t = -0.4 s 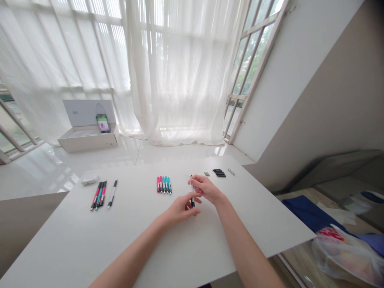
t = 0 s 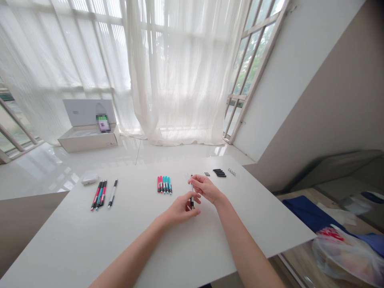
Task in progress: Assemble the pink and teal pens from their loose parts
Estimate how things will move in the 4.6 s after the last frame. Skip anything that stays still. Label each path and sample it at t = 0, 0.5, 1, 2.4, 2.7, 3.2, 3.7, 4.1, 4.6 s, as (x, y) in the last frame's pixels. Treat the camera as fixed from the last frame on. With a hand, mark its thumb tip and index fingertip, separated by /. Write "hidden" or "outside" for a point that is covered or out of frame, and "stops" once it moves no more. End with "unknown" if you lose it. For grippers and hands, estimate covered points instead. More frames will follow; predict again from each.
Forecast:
silver pen tip cone: hidden (198, 172) (197, 174) (191, 178) (193, 177) (194, 177) (191, 178) (191, 179) (195, 175)
left hand: (199, 212)/(201, 201) (191, 194)/(192, 192) (190, 194)/(192, 191) (190, 189)/(188, 193) (191, 189)/(186, 192) (191, 190)/(188, 192) (188, 187)/(190, 192) stops
right hand: (191, 181)/(191, 184) (199, 172)/(198, 174) (199, 172)/(199, 175) (192, 177)/(191, 179) (193, 175)/(193, 178) (196, 173)/(194, 174) (191, 177)/(190, 178) (190, 178)/(191, 182) (194, 174)/(195, 177)

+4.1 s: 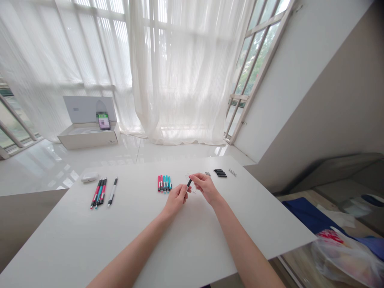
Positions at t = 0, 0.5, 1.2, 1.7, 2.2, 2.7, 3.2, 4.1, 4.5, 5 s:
white pen with black grip: (186, 190) (190, 187) (190, 186) (188, 188) (189, 194) (190, 196) (193, 196) (108, 190) (108, 192) (109, 194)
silver pen tip cone: (191, 178) (196, 175) (196, 174) (193, 176) (193, 179) (193, 180) (195, 179) (112, 176) (113, 177) (114, 179)
left hand: (189, 186)/(189, 192) (189, 187)/(192, 193) (191, 189)/(190, 191) (190, 188)/(193, 194) (193, 191)/(193, 198) (196, 196)/(190, 201) (196, 197)/(190, 202) (108, 188)/(110, 188) (130, 185)/(132, 181) (160, 193)/(159, 190)

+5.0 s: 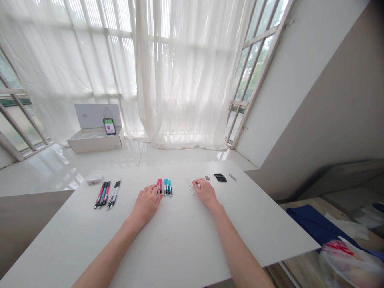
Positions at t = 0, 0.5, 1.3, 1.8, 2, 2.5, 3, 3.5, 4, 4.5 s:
pink pen barrel: (158, 186) (147, 188) (185, 194) stops
thin pen refill: (194, 185) (196, 184) (202, 179) (196, 175) (197, 176) (192, 184) (191, 187) stops
left hand: (161, 195)/(160, 192) (144, 193)/(145, 192) (188, 190)/(188, 194) (188, 192)/(189, 196) stops
right hand: (196, 183)/(193, 186) (199, 186)/(197, 189) (199, 176)/(199, 176) (197, 174)/(196, 177) (199, 173)/(198, 176) (191, 180)/(189, 185) (190, 182)/(189, 188) stops

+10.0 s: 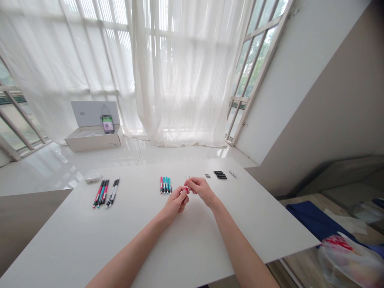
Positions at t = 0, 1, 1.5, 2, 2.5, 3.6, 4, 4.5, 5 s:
pink pen barrel: (184, 194) (181, 194) (180, 194) (181, 194) (181, 195) (182, 195) (181, 195) (179, 197) (174, 196)
thin pen refill: (188, 183) (187, 186) (187, 184) (187, 185) (187, 185) (188, 182) (187, 182) (184, 182) (177, 179)
left hand: (189, 190)/(187, 195) (188, 191)/(181, 200) (190, 193)/(180, 199) (190, 194)/(180, 199) (190, 194)/(181, 199) (186, 188)/(188, 194) (186, 187)/(185, 194) (185, 187)/(184, 194) (178, 183)/(177, 191)
right hand: (186, 182)/(186, 188) (188, 180)/(186, 186) (187, 183)/(188, 189) (186, 183)/(189, 190) (187, 182)/(190, 190) (187, 183)/(189, 191) (185, 183)/(185, 190) (197, 174)/(194, 180) (208, 175)/(207, 177)

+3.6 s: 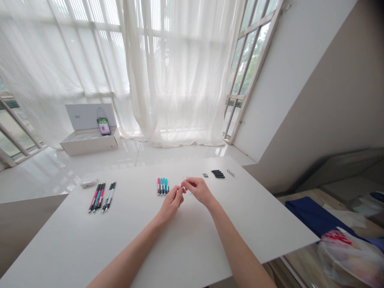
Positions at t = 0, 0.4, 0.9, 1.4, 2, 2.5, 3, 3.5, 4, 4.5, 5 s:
pink pen barrel: (178, 196) (177, 196) (175, 199) (171, 198) (175, 196) (176, 197) (177, 198) (177, 199) stops
thin pen refill: (185, 182) (183, 183) (181, 183) (173, 180) (179, 180) (181, 182) (181, 183) (184, 185) (186, 186) (187, 187) (187, 190)
small metal spring: hidden hidden hidden hidden (205, 178) (205, 180) (206, 181) (200, 180) (191, 178) (190, 183) (187, 188)
left hand: (182, 189)/(185, 195) (182, 188)/(182, 195) (182, 188)/(181, 195) (174, 185)/(174, 192) (179, 186)/(178, 193) (182, 188)/(180, 194) (182, 188)/(180, 195) (184, 189)/(183, 197) (186, 190)/(184, 198) stops
right hand: (183, 184)/(186, 192) (181, 184)/(181, 191) (194, 174)/(191, 180) (205, 175)/(205, 177) (208, 179)/(207, 179) (209, 182)/(207, 184) (207, 182)/(207, 183) (201, 182)/(200, 182) (194, 180)/(192, 181) (192, 180)/(190, 181) (188, 185)/(189, 188)

